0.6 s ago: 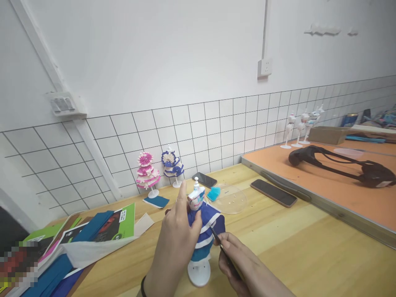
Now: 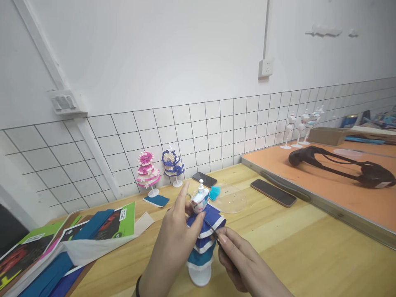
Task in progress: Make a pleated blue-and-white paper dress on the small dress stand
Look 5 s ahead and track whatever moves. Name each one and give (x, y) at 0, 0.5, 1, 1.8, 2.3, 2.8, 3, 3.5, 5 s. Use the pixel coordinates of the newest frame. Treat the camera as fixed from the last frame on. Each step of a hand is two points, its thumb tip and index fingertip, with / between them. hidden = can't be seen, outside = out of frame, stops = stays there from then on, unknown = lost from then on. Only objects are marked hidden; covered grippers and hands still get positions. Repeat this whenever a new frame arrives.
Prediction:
small dress stand with blue-and-white paper dress: (203, 234) (198, 234) (193, 235) (189, 234) (189, 235) stops
yellow-handled thread snips: (222, 246) (226, 252) (231, 270) (239, 273) (239, 273) (239, 273) (239, 273) (239, 273) (221, 243)
left hand: (200, 210)/(188, 181) (196, 208)/(180, 184) (191, 208)/(177, 184) (189, 206)/(173, 183) (188, 206)/(173, 182) (190, 220)/(180, 186) (190, 218)/(181, 186) (186, 212)/(177, 182) (187, 210)/(172, 182)
right hand: (217, 230)/(219, 252) (227, 240)/(221, 257) (238, 271)/(240, 284) (192, 217)/(199, 220) (190, 223)/(199, 224) (194, 217)/(198, 215) (195, 217)/(199, 216) (220, 212)/(218, 207) (220, 236)/(227, 254)

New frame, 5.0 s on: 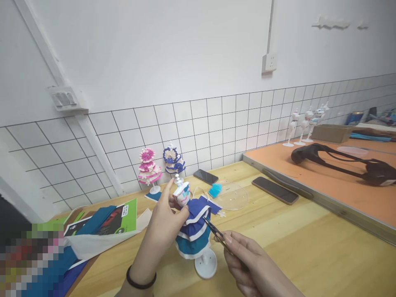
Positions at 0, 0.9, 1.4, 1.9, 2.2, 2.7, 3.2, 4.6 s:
small dress stand with blue-and-white paper dress: (193, 229) (196, 229) (196, 229) (196, 229) (196, 230) (195, 229) (193, 228) (188, 221)
yellow-handled thread snips: (223, 239) (214, 231) (212, 228) (210, 226) (210, 227) (210, 227) (210, 228) (221, 208)
right hand: (222, 232)/(229, 250) (214, 225)/(221, 244) (214, 223)/(215, 241) (212, 222)/(216, 239) (212, 221)/(215, 238) (212, 221)/(213, 237) (213, 223)/(212, 238) (209, 208)/(216, 208)

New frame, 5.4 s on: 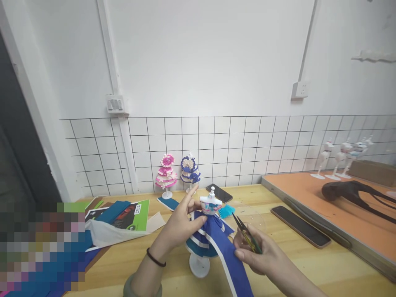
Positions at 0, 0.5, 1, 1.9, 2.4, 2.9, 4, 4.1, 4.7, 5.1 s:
small dress stand with blue-and-white paper dress: (204, 233) (192, 245) (194, 264) (221, 204) (204, 202) (211, 201) stops
yellow-handled thread snips: (247, 236) (255, 256) (264, 241) (277, 218) (284, 213) (273, 216) (271, 223) stops
long blue paper strip with white edge: (231, 262) (228, 271) (226, 290) (241, 255) (224, 236) (247, 248) (229, 252) (238, 254) (233, 254) (240, 257)
left hand: (207, 217)/(197, 184) (199, 234)/(205, 192) (203, 250)/(216, 213) (219, 221)/(220, 231) (216, 210)/(220, 205) (231, 216)/(227, 201) (209, 216)/(216, 219) (208, 218)/(215, 222) (212, 214)/(216, 219) (212, 217)/(218, 223)
right hand: (233, 248)/(240, 249) (241, 265)/(251, 265) unknown

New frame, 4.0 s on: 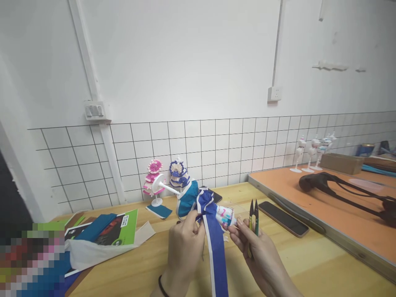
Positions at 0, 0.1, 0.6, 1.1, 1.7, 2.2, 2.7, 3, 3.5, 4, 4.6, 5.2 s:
small dress stand with blue-and-white paper dress: (198, 203) (198, 203) (198, 204) (196, 206) (195, 207) (199, 206) (199, 205) (199, 206) (210, 194) (215, 201) (207, 213) (206, 212)
yellow-handled thread snips: (254, 221) (254, 221) (254, 220) (253, 221) (251, 222) (252, 223) (255, 224) (255, 223) (271, 210) (285, 201) (274, 207) (264, 235)
long blue paper strip with white edge: (216, 256) (224, 256) (221, 257) (227, 259) (228, 256) (225, 258) (223, 253) (226, 260) (232, 249) (246, 254) (240, 261) (235, 259)
left hand: (196, 221)/(203, 223) (195, 224)/(203, 227) (199, 219)/(203, 223) (199, 222)/(205, 227) (199, 221)/(210, 219) (204, 221)/(211, 223) (199, 216)/(201, 209) (198, 213)/(198, 204) (202, 210)/(198, 225) (177, 204)/(177, 198) (184, 218)/(190, 225) (184, 218)/(191, 223)
right hand: (236, 221)/(241, 224) (235, 220)/(241, 224) (236, 219)/(241, 222) (233, 220)/(240, 224) (231, 219)/(240, 224) (235, 217)/(240, 224) (238, 217)/(241, 224) (237, 217)/(242, 224) (255, 203)/(258, 210) (265, 197)/(274, 207) (263, 204)/(268, 212) (267, 227)/(274, 245)

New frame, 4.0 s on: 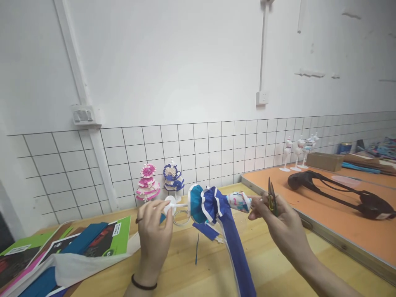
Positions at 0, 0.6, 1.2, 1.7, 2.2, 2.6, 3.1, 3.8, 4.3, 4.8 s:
small dress stand with blue-and-white paper dress: (207, 204) (201, 216) (199, 215) (200, 218) (198, 220) (200, 220) (201, 222) (201, 224) (193, 215) (187, 204)
yellow-handled thread snips: (272, 200) (263, 205) (256, 231) (252, 228) (254, 234) (249, 229) (248, 234) (248, 236) (245, 240) (261, 254)
long blue paper strip with white edge: (237, 255) (234, 259) (232, 254) (238, 257) (234, 257) (234, 258) (232, 259) (233, 260) outside outside
left hand: (170, 209)/(170, 203) (178, 223)/(184, 230) (177, 223)/(185, 228) (179, 224)/(186, 232) (182, 225)/(186, 234) (182, 227)/(187, 237) (181, 228)/(189, 236) (180, 229)/(190, 236) (178, 222)/(184, 229) (176, 221)/(180, 228)
right hand: (254, 197)/(263, 207) (253, 204)/(258, 212) (256, 226)/(264, 244) (251, 225)/(263, 241) (259, 235)/(251, 244) (257, 231)/(267, 246) (255, 236)/(270, 253) (254, 238)/(265, 253) (252, 240)/(251, 253) unknown

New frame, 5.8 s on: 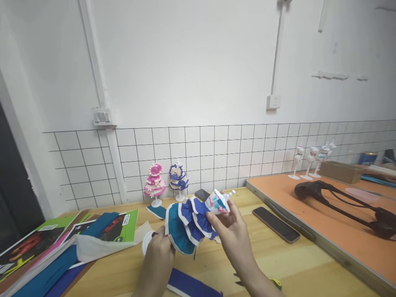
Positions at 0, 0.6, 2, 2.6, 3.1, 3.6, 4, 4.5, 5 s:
small dress stand with blue-and-white paper dress: (191, 223) (185, 237) (168, 229) (160, 210) (171, 218) (166, 220) stops
long blue paper strip with white edge: (193, 285) (193, 285) (193, 285) (193, 285) (193, 285) (175, 280) (181, 277) (185, 264) (189, 261)
left hand: (168, 239)/(179, 240) (161, 256)/(175, 252) (173, 254)/(177, 256) (169, 220)/(171, 226) (176, 231)/(181, 225) (178, 237)/(178, 229) (162, 257)/(158, 258) (189, 284)/(197, 277) (198, 258)/(201, 272)
right hand: (210, 211)/(219, 194) (207, 222)/(206, 213) (214, 211)/(207, 202) (199, 258)/(197, 252) (219, 293)/(208, 276) outside outside outside (217, 296)/(216, 292)

